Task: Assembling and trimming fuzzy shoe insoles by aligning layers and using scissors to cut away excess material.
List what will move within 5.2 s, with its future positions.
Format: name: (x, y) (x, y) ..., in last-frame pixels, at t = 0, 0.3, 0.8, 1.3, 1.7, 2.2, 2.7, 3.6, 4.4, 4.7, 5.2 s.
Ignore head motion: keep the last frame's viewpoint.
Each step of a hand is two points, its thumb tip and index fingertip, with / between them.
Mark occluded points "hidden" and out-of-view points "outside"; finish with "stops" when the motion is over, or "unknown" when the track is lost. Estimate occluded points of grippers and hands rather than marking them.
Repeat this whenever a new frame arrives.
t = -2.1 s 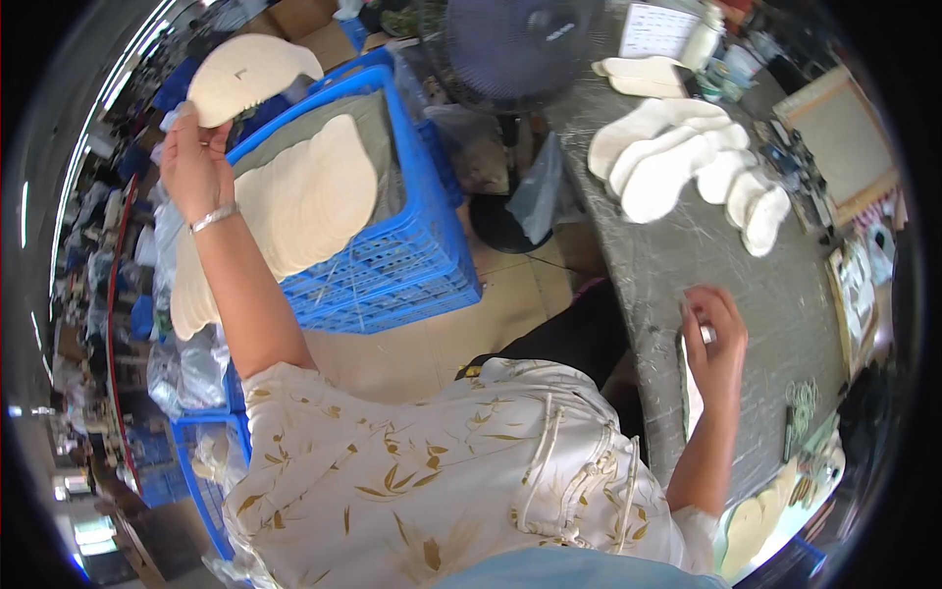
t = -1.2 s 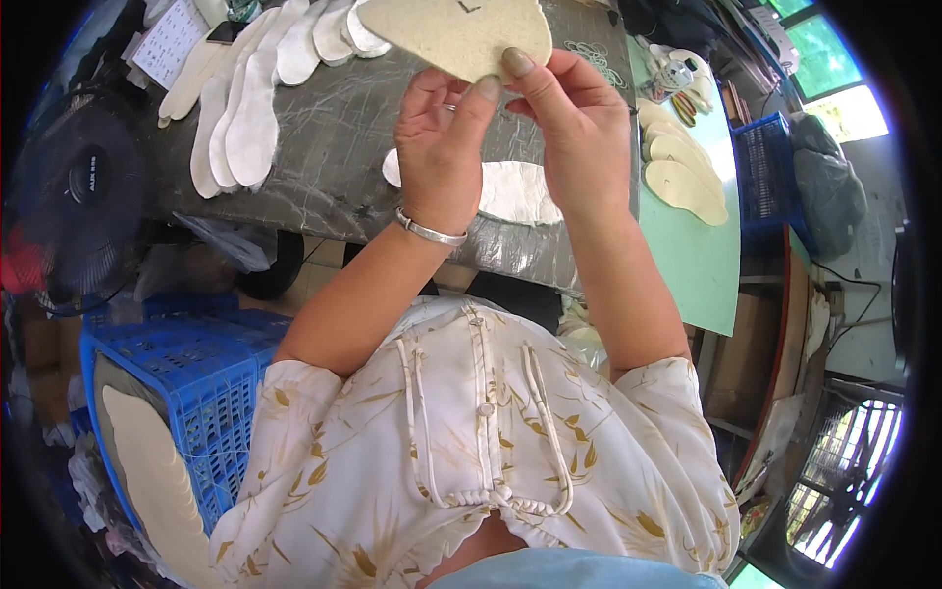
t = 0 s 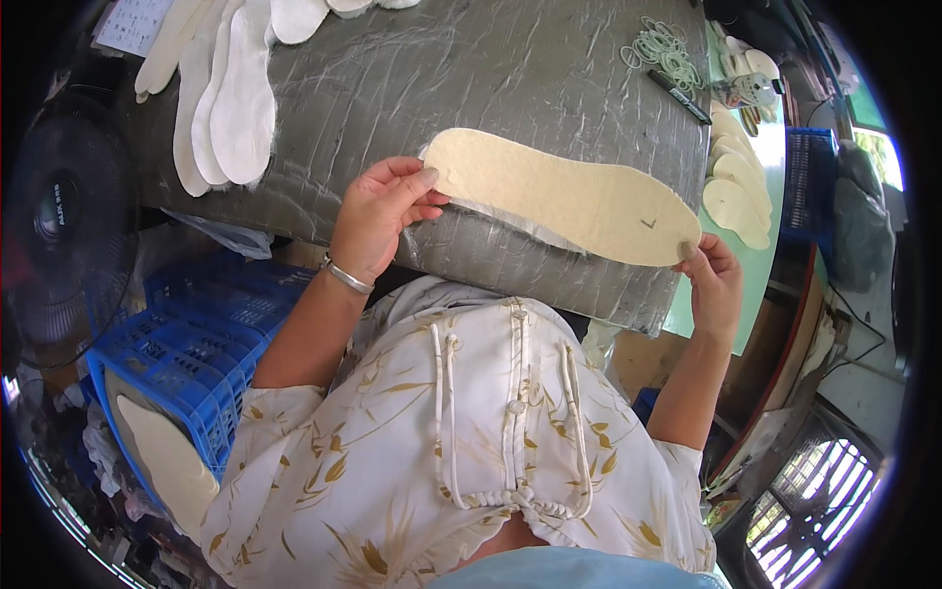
beige felt insole marked L: (567, 196) (554, 220) (540, 211) (536, 210) (533, 214) (528, 222) (521, 220) (517, 222) (518, 223) (546, 204) (549, 196)
left hand: (426, 173)/(428, 168) (431, 204)/(429, 205) (422, 193)/(418, 195) (422, 192)/(418, 196) (418, 197)/(416, 200) (407, 202)/(405, 203) (397, 202)/(396, 203) (381, 205)/(377, 207) (369, 201)/(364, 204) (459, 196)/(454, 151) (567, 255)/(592, 223)
right hand: (687, 246)/(684, 241) (680, 259)/(681, 267) (671, 255)/(671, 260) (673, 254)/(672, 260) (669, 259)/(664, 259) (660, 256)/(655, 255) (640, 249)/(636, 251) (627, 248)/(625, 247) (623, 247)/(623, 249) (624, 239)/(621, 243) (618, 210)/(614, 211)

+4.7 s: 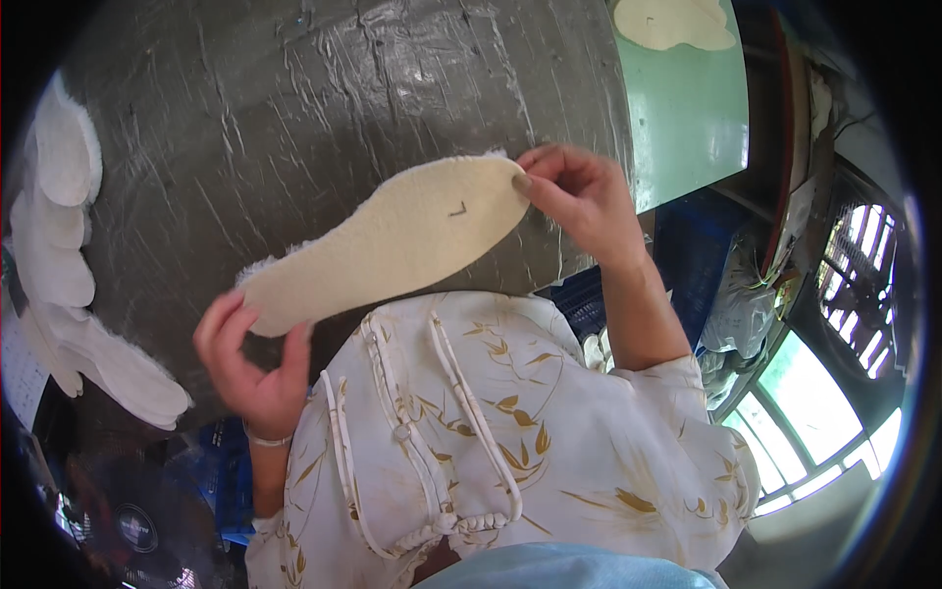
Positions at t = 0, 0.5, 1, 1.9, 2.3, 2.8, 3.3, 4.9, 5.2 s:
beige felt insole marked L: (386, 246) (381, 235) (382, 231) (429, 260) (581, 491) (621, 491) (602, 548) (450, 445) (440, 456)
white fuzzy insole layer: (302, 250) (302, 250) (302, 250) (487, 375) (536, 464) (558, 482) (514, 450) (359, 306) (349, 314)
left hand: (299, 322)/(250, 309) (463, 246)/(462, 211) (438, 228)/(436, 205) (284, 345)/(314, 265) (506, 480)/(567, 367) (548, 479)/(607, 409) (500, 543)/(544, 479) (254, 498)/(206, 385) (271, 515)/(219, 414)
right hand: (522, 182)/(525, 183) (491, 151)/(491, 140) (477, 140)/(469, 121) (667, 436)/(676, 490) (644, 473)/(669, 516) (666, 494)/(683, 517) (659, 511)/(662, 531) (557, 433)/(603, 453) (529, 441)/(574, 443)

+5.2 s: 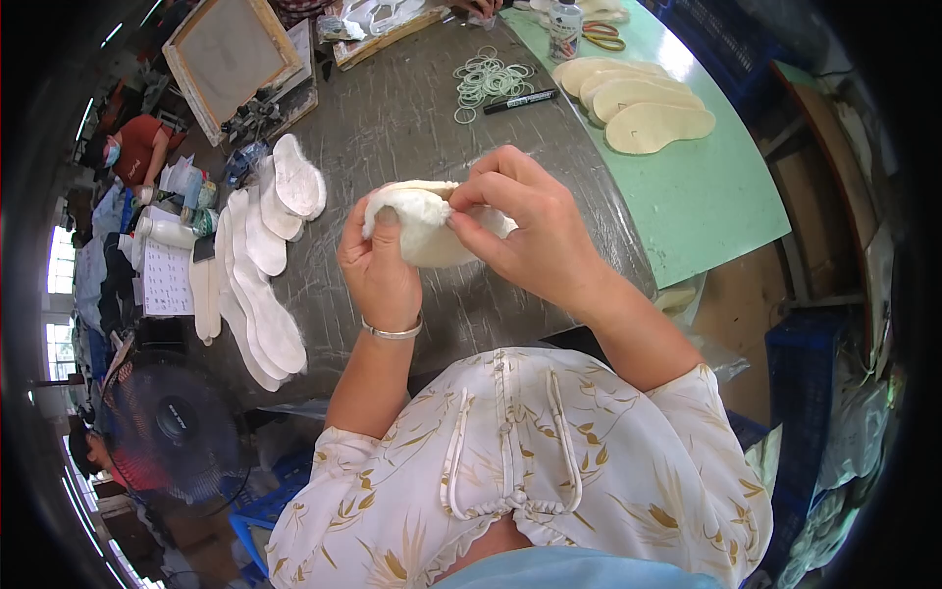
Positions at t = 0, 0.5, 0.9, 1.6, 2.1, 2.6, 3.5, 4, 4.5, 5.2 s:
beige felt insole marked L: (427, 187) (432, 184) (444, 172) (444, 186) (438, 183) (444, 178) (451, 207) (449, 205) (456, 208) (440, 178)
white fuzzy insole layer: (431, 231) (441, 229) (447, 218) (453, 228) (458, 234) (458, 232) (451, 241) (452, 240) (455, 243) (447, 225)
left hand: (379, 209)/(388, 189) (393, 207)/(395, 188) (403, 196)/(407, 181) (437, 228)/(424, 182) (447, 219)/(441, 198) (447, 219)/(446, 201) (406, 216)/(410, 198) (406, 218)/(409, 201) (402, 218)/(407, 199) (394, 179)/(411, 163)
right hand: (462, 221)/(470, 208) (461, 210)/(476, 199) (474, 202)/(481, 196) (482, 205)/(489, 197) (465, 208)/(476, 190) (474, 202)/(479, 192) (488, 238)/(485, 198) (492, 225)/(498, 212) (496, 222)/(507, 216) (466, 198)/(466, 187)

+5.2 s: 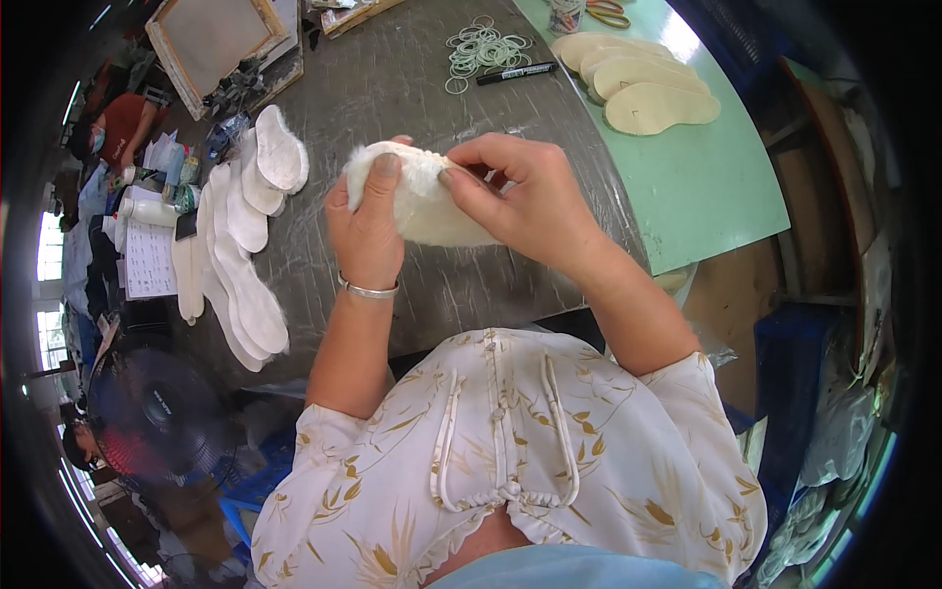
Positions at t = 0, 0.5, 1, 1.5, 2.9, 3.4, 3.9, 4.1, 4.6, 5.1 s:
beige felt insole marked L: (424, 155) (448, 163) (424, 208) (423, 225) (405, 241) (410, 246) (361, 199) (369, 205) (389, 219) (421, 240)
white fuzzy insole layer: (431, 206) (470, 194) (436, 221) (428, 237) (410, 251) (414, 254) (377, 221) (382, 185) (395, 231) (423, 247)
left hand: (373, 157)/(394, 137) (441, 219)/(444, 204) (406, 232)/(415, 208) (415, 240)/(425, 221) (371, 271)/(367, 254) (374, 272)/(375, 261) (375, 261)/(343, 222) (377, 227)/(371, 193) (382, 236)/(384, 222) (419, 249)/(416, 239)
right hand: (453, 178)/(453, 165) (543, 148)/(519, 129) (502, 191)/(487, 137) (474, 232)/(453, 194) (463, 218)/(458, 212) (447, 227)/(447, 221) (400, 201)/(397, 198) (410, 171)/(403, 165) (449, 192)/(431, 148) (441, 244)/(439, 231)

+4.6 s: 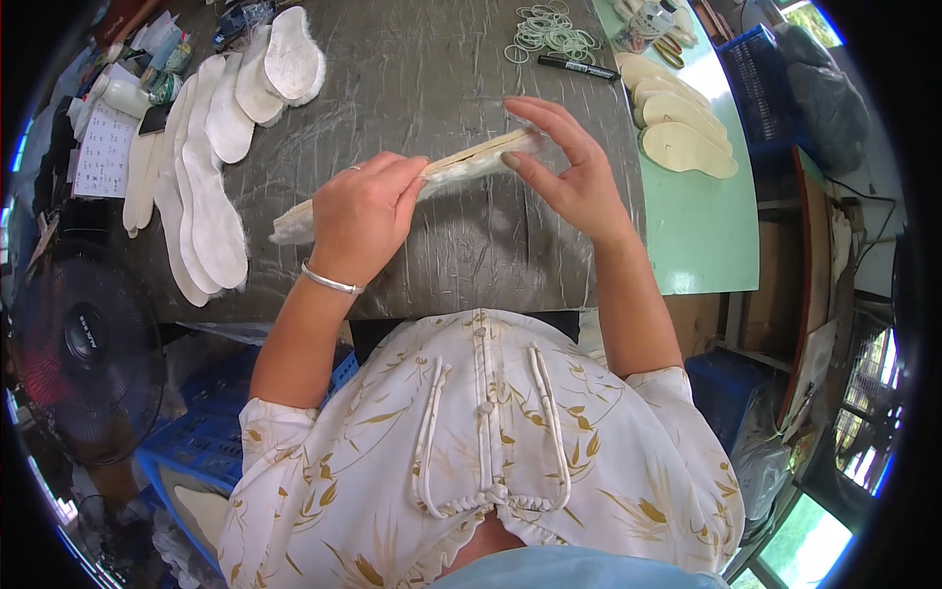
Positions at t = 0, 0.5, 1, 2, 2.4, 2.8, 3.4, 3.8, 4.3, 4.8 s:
beige felt insole marked L: (434, 166) (445, 197) (433, 198) (515, 214) (609, 199) (661, 223) (683, 152) (680, 140) (691, 144) (690, 158)
white fuzzy insole layer: (437, 181) (444, 207) (434, 209) (495, 221) (597, 228) (649, 203) (630, 132) hidden hidden hidden
left hand: (416, 183)/(423, 167) (438, 208)/(437, 196) (435, 220)/(427, 186) (470, 220)/(480, 202) (551, 207)/(550, 201) (606, 182)/(602, 196) (493, 224)/(494, 220) (502, 224)/(501, 214) (323, 230)/(312, 214) (314, 335)/(301, 325)
right hand: (516, 161)/(515, 109) (465, 209)/(467, 195) (483, 204)/(479, 193) (508, 222)/(506, 209) (615, 246)/(622, 211) (677, 233)/(681, 213) (693, 161)/(697, 144) (698, 147)/(704, 114) (663, 135)/(666, 110) (287, 233)/(276, 217)

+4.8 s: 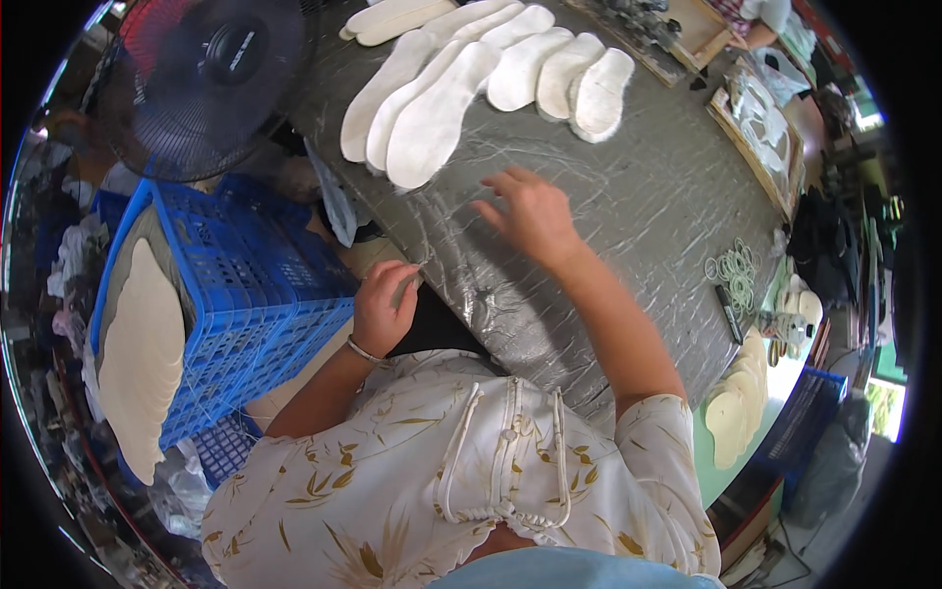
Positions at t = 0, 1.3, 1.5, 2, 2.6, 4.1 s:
white fuzzy insole layer: (439, 115) outside outside (603, 276) (609, 304) (606, 337)
left hand: (413, 285)/(416, 269) (412, 150)/(413, 139) (422, 146)/(420, 135) (424, 174)/(425, 166) (465, 238)/(471, 223) (545, 251)/(538, 250)
right hand: (487, 203)/(494, 184) outside outside (663, 353)/(665, 340) (665, 374)/(657, 380) (658, 399)/(650, 403)

